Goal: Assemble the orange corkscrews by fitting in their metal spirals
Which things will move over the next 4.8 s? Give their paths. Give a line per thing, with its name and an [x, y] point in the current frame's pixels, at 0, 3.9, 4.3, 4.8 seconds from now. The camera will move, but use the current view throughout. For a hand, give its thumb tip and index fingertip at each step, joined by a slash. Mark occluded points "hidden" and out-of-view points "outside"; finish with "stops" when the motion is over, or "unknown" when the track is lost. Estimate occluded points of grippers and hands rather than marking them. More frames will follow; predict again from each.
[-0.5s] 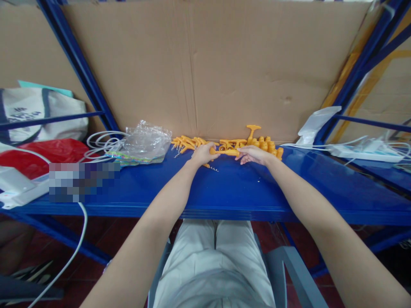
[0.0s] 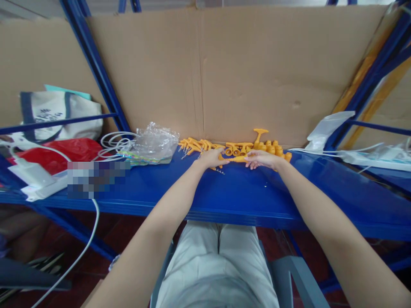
left hand: [227, 161]/[223, 154] [128, 155]/[124, 156] [211, 153]/[212, 153] [222, 161]/[223, 160]

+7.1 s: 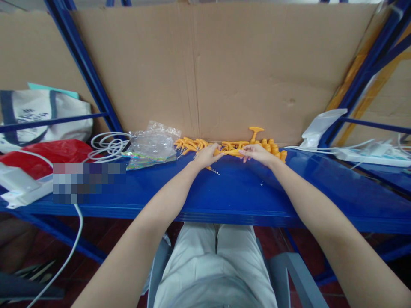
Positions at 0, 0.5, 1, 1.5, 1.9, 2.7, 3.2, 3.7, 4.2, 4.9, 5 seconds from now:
orange corkscrew with sleeve: [231, 152] [232, 151] [232, 151] [232, 152] [231, 151] [231, 151] [231, 151] [231, 150] [232, 150] [239, 138] [238, 138]
left hand: [223, 154]/[220, 151] [224, 152]/[221, 149] [224, 153]/[221, 149] [225, 152]/[221, 149] [224, 152]/[220, 149] [223, 153]/[220, 149] [224, 152]/[220, 149] [224, 151]/[221, 148] [224, 151]/[220, 147] [201, 162]/[202, 160] [199, 164]/[203, 163]
right hand: [234, 151]/[240, 156] [236, 147]/[238, 155] [236, 148]/[241, 156] [238, 145]/[241, 157] [236, 148]/[238, 152] [234, 148]/[240, 156] [235, 147]/[242, 156] [235, 146]/[241, 154] [235, 145]/[241, 153] [244, 142]/[247, 136] [241, 142]/[243, 137]

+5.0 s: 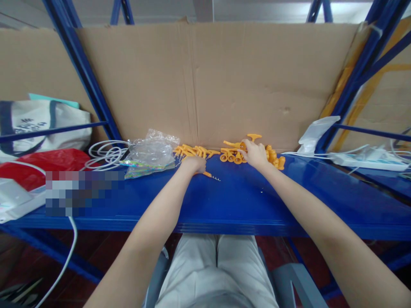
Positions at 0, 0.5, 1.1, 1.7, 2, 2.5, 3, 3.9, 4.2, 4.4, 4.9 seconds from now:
orange T-handle with metal spiral: [207, 174] [220, 173] [221, 173] [222, 171] [222, 171] [221, 169] [223, 164] [222, 160] stops
orange corkscrew sleeve: hidden [273, 168] [273, 168] [273, 168] [261, 168] [247, 162] [237, 164] [236, 158] stops
left hand: [199, 172]/[202, 170] [210, 179]/[215, 174] [213, 178]/[215, 174] [217, 175]/[214, 175] [218, 174]/[214, 175] [218, 173]/[214, 174] [217, 166]/[219, 161] [219, 163]/[217, 155] stops
right hand: [239, 149]/[241, 143] [236, 153]/[235, 149] [250, 147]/[245, 143] [268, 156]/[275, 157] [259, 174]/[262, 174] [251, 164]/[243, 161] [239, 167]/[233, 162] [239, 162]/[238, 155] [239, 157]/[239, 156] [237, 154]/[241, 162] [239, 148]/[240, 163]

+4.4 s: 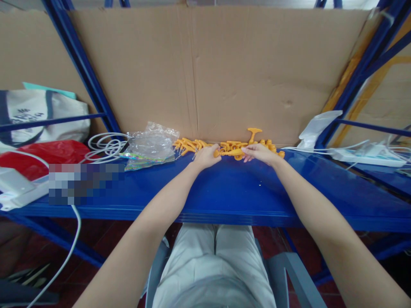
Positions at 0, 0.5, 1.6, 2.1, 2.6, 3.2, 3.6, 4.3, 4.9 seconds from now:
right hand: [237, 148]/[241, 156] [239, 142]/[240, 157] [238, 155]/[236, 150] [239, 157]/[237, 149] [235, 153]/[238, 155] [235, 157]/[237, 153] [235, 153]/[239, 155] [237, 143]/[241, 159] [235, 151]/[237, 150]

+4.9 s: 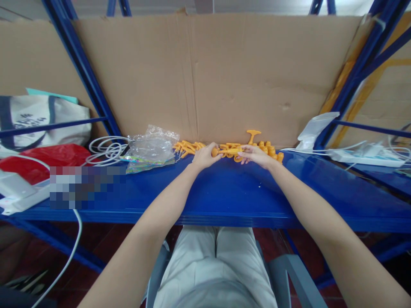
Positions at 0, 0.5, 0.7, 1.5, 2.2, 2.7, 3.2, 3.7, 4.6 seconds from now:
orange T-handle with metal spiral: [220, 151] [238, 137] [238, 139] [228, 143] [234, 143] stops
orange corkscrew sleeve: [235, 151] [249, 142] [247, 144] [234, 148] stops
orange T-handle with metal spiral: hidden [212, 149] [212, 149] [212, 149] [212, 149] [212, 149] [213, 152] [212, 161] [221, 164]
orange corkscrew sleeve: hidden hidden hidden hidden hidden [264, 155] [264, 155] [264, 158] [254, 159]
left hand: [221, 155]/[218, 147] [207, 160]/[207, 154] [207, 159]/[208, 157] [203, 160]/[204, 155] [210, 159]/[210, 155] [206, 158]/[208, 158] [208, 148]/[212, 149] [212, 145]/[213, 143] [218, 165]/[216, 166]
right hand: [235, 153]/[236, 151] [247, 145]/[246, 137] [246, 148]/[242, 141] [230, 146]/[225, 143] [239, 147]/[235, 136] [267, 145]/[264, 144] [271, 156]/[271, 150] [263, 156]/[262, 153] [252, 164]/[251, 161]

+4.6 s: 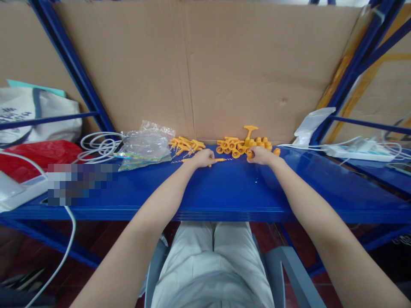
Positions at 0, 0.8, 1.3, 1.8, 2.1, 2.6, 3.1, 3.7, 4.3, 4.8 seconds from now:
orange T-handle with metal spiral: [218, 160] [218, 160] [218, 160] [219, 160] [221, 161] [221, 161] [220, 154] [220, 153] stops
orange corkscrew sleeve: [250, 155] [243, 158] [237, 158] [233, 158] [234, 158] [234, 160] [234, 154] [234, 151] stops
left hand: [215, 162]/[213, 162] [215, 161]/[212, 163] [216, 161]/[212, 162] [213, 153]/[211, 150] [219, 160]/[217, 157] [214, 163]/[217, 162] [215, 157]/[216, 151] [218, 155]/[215, 149] stops
right hand: [249, 160]/[248, 157] [248, 163]/[242, 155] [240, 160]/[235, 157] [238, 158]/[235, 152] [236, 162]/[231, 153] [236, 165]/[235, 161] [232, 153]/[234, 154] [233, 153]/[235, 150] [234, 146]/[235, 152] [235, 142]/[237, 157]

